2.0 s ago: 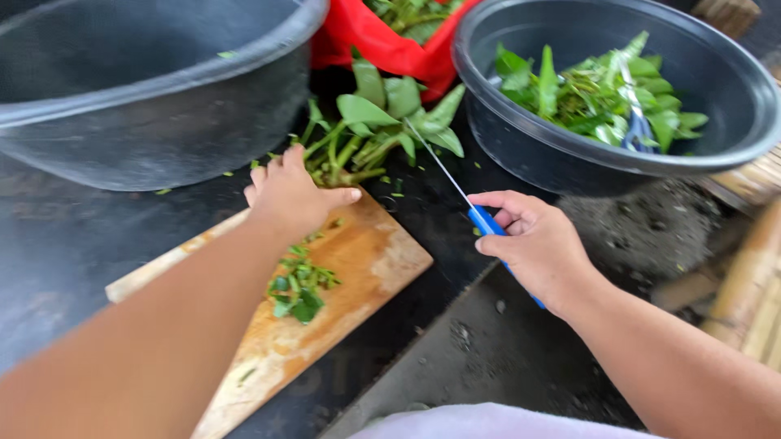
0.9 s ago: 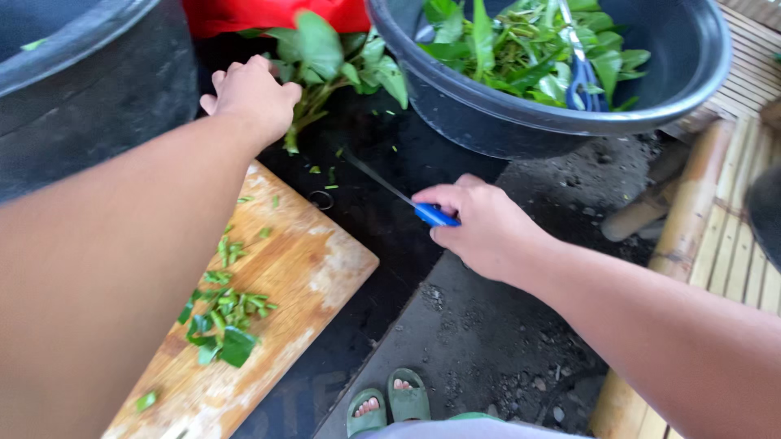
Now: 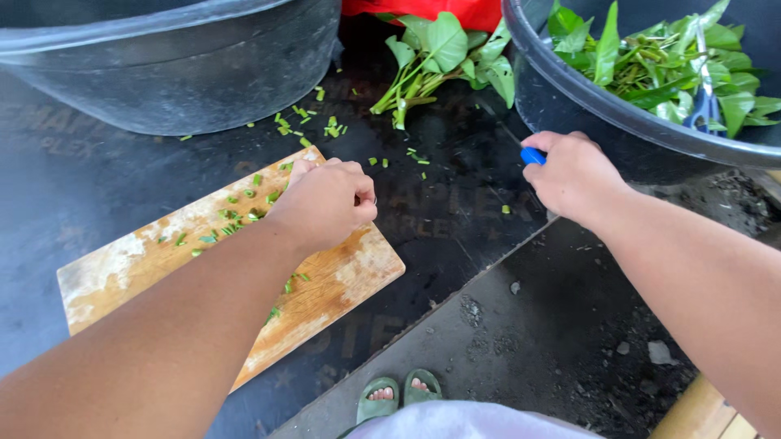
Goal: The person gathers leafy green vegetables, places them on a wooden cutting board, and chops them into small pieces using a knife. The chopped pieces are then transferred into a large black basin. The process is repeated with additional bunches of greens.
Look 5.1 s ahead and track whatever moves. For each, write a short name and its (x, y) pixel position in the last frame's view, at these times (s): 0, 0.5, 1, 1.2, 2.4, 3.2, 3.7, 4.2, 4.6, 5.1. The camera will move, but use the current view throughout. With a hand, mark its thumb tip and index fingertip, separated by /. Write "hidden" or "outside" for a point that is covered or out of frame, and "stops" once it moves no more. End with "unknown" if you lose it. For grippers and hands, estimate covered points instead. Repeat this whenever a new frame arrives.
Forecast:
blue-handled knife: (527, 152) (467, 160) (457, 155) (457, 144) (379, 131) (516, 160) (495, 146) (520, 152) stops
small chopped stem bits: (305, 123) (305, 123) (305, 123) (305, 123) (325, 129) (397, 159) (365, 159) (405, 172) (379, 171) (379, 171)
left hand: (365, 209)/(362, 216) (356, 193)/(359, 193) (315, 167)/(321, 168) (270, 142)/(278, 119) (305, 146)/(295, 140) (374, 163)/(374, 153) (338, 120)/(336, 108) (324, 144)/(309, 122) (273, 143)/(264, 139) (257, 152)/(233, 133)
right hand: (525, 172)/(522, 147) (481, 183)/(469, 155) (470, 174)/(465, 160) (467, 166)/(460, 151) (406, 157)/(390, 132) (521, 190)/(525, 159) (478, 205)/(477, 178) (430, 171)/(426, 151) (415, 139)/(391, 131) (419, 154)/(401, 142)

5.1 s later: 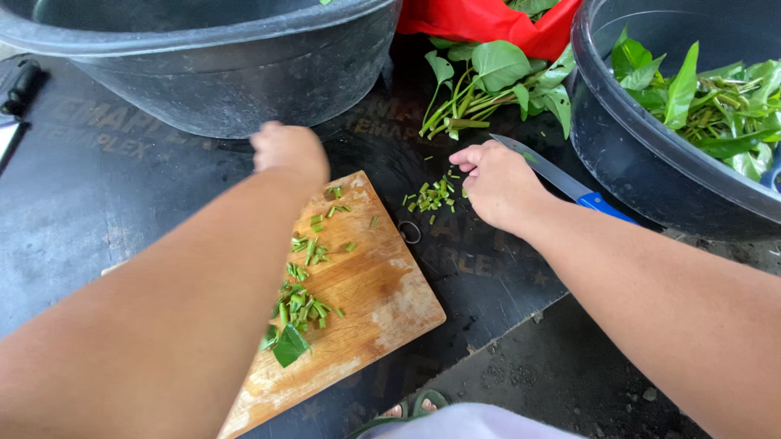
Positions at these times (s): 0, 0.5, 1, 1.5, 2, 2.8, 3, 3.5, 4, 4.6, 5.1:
small chopped stem bits: (432, 195) (450, 194) (455, 202) (438, 153) outside hidden hidden hidden hidden hidden hidden
left hand: (305, 162)/(283, 141) (444, 173)/(420, 160) (434, 202)/(439, 187) (432, 162)/(433, 147) outside (436, 220)/(441, 209) (433, 252)/(426, 220) (447, 220)/(463, 196) (442, 228)/(448, 217) (443, 127)/(426, 115) outside/(259, 16)
right hand: (473, 182)/(454, 166) (483, 194)/(456, 168) (457, 210)/(454, 191) (435, 165)/(431, 147) outside (486, 225)/(452, 207) (509, 223)/(483, 195) (521, 230)/(506, 210) (509, 222)/(500, 216) (482, 190)/(494, 187) (428, 163)/(432, 159)

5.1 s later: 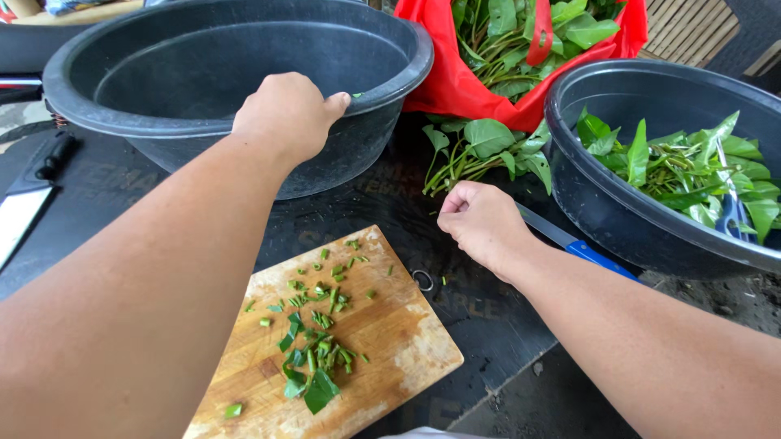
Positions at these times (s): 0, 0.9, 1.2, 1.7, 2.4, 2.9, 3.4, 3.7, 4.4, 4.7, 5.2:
chopped leaves and stems: (315, 348) (295, 346) (286, 375) (314, 360) (288, 388) (295, 397) (292, 397) (308, 387) (264, 313) (144, 113) (275, 106)
left hand: (347, 100)/(310, 119) (262, 291)/(222, 271) (290, 311)/(290, 281) (326, 286)/(322, 290) (266, 361)/(214, 296) (276, 346)/(269, 320) outside/(218, 356) (333, 399)/(302, 334) (314, 299)/(315, 274) (300, 155)/(309, 127) (309, 114)/(303, 116)
right hand: (443, 225)/(446, 222) (345, 270)/(336, 234) (333, 306)/(320, 290) (376, 258)/(346, 240) (380, 331)/(358, 287) (371, 318)/(360, 297) (377, 373)/(365, 307) (355, 386)/(331, 310) (325, 283)/(311, 254) (318, 133)/(306, 106) (356, 98)/(341, 99)

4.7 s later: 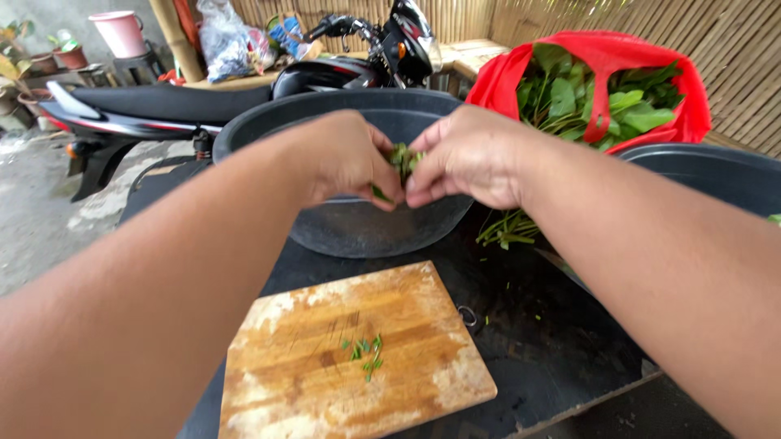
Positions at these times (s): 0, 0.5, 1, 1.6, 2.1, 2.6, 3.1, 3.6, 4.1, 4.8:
bunch of leafy greens: (512, 227) (512, 227) (512, 227) (512, 227) (512, 227) (512, 227) (512, 227) (512, 227) (519, 199) (523, 216)
left hand: (396, 199)/(406, 180) (398, 171)/(393, 173) (363, 179)/(380, 182) (352, 355)/(351, 343) (378, 373)/(398, 355) (347, 374)/(356, 375) (365, 156)/(371, 148) (488, 172)/(494, 177) (498, 243)/(477, 200) (526, 256)/(507, 247)
right hand: (413, 185)/(405, 166) (439, 163)/(427, 163) (451, 181)/(435, 176) (419, 339)/(382, 327) (438, 339)/(427, 340) (443, 337)/(434, 343) (458, 225)/(443, 219) (494, 247)/(483, 237) (559, 298)/(550, 289) (576, 303)/(564, 296)

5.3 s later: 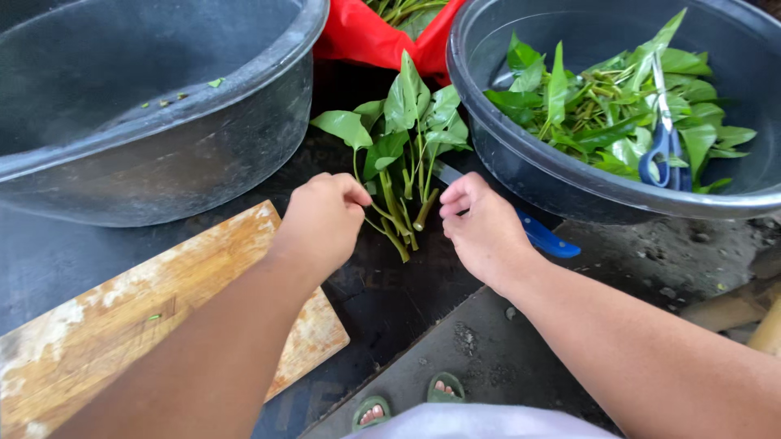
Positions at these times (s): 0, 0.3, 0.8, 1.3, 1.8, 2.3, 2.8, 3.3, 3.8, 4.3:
bunch of leafy greens: (397, 152) (388, 147) (392, 158) (395, 153) (386, 152) (391, 164) (368, 175) (309, 198) (291, 197) (297, 203)
left hand: (353, 206)/(364, 206) (374, 230)/(404, 212) (374, 256)/(413, 228) (383, 255)/(410, 237) (393, 144)/(385, 131) (414, 168)/(417, 128) (388, 202)/(381, 178) (291, 178)/(292, 175) (229, 182)/(227, 180) (222, 195)/(230, 191)
right hand: (449, 223)/(445, 203) (443, 244)/(425, 224) (442, 233)/(438, 220) (447, 242)/(439, 233) (411, 156)/(420, 136) (393, 157)/(401, 133) (400, 150)/(384, 148) (393, 201)/(352, 148) (383, 212)/(382, 185) (392, 193)/(395, 175)

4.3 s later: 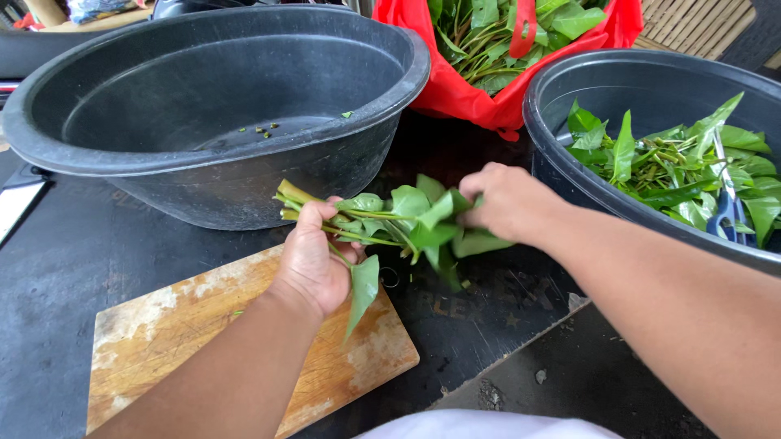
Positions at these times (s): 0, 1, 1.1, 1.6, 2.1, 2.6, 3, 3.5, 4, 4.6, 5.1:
blue-handled knife: (553, 256) (553, 256) (553, 256) (553, 256) (553, 256) (552, 252) (522, 256) (379, 297) (399, 322) (393, 314) (451, 298)
bunch of leafy greens: (384, 222) (284, 280) (245, 291) (290, 296) (258, 310) (255, 312) (257, 310) (209, 316) (227, 317) (215, 312) (268, 293)
loose leafy sprigs: hidden (440, 203) (450, 207) (445, 230) (445, 230) (445, 230) (453, 198) (438, 252) stops
left hand: (331, 206)/(336, 203) (241, 227)/(248, 232) (238, 213)/(248, 225) (325, 304)/(312, 284) (363, 308)/(337, 276) (356, 318)/(350, 262) (347, 302)/(344, 255) (301, 310)/(296, 292) (301, 316)/(301, 281) (302, 315)/(302, 284) (349, 295)/(359, 272)
right hand: (466, 224)/(470, 208) (448, 242)/(442, 217) (434, 246)/(426, 223) (448, 277)/(435, 249) (384, 303)/(372, 261) (564, 274)/(571, 236) (532, 274)/(543, 260) (385, 295)/(389, 275) (395, 350)/(428, 317) (422, 341)/(399, 299) (456, 289)/(467, 265)

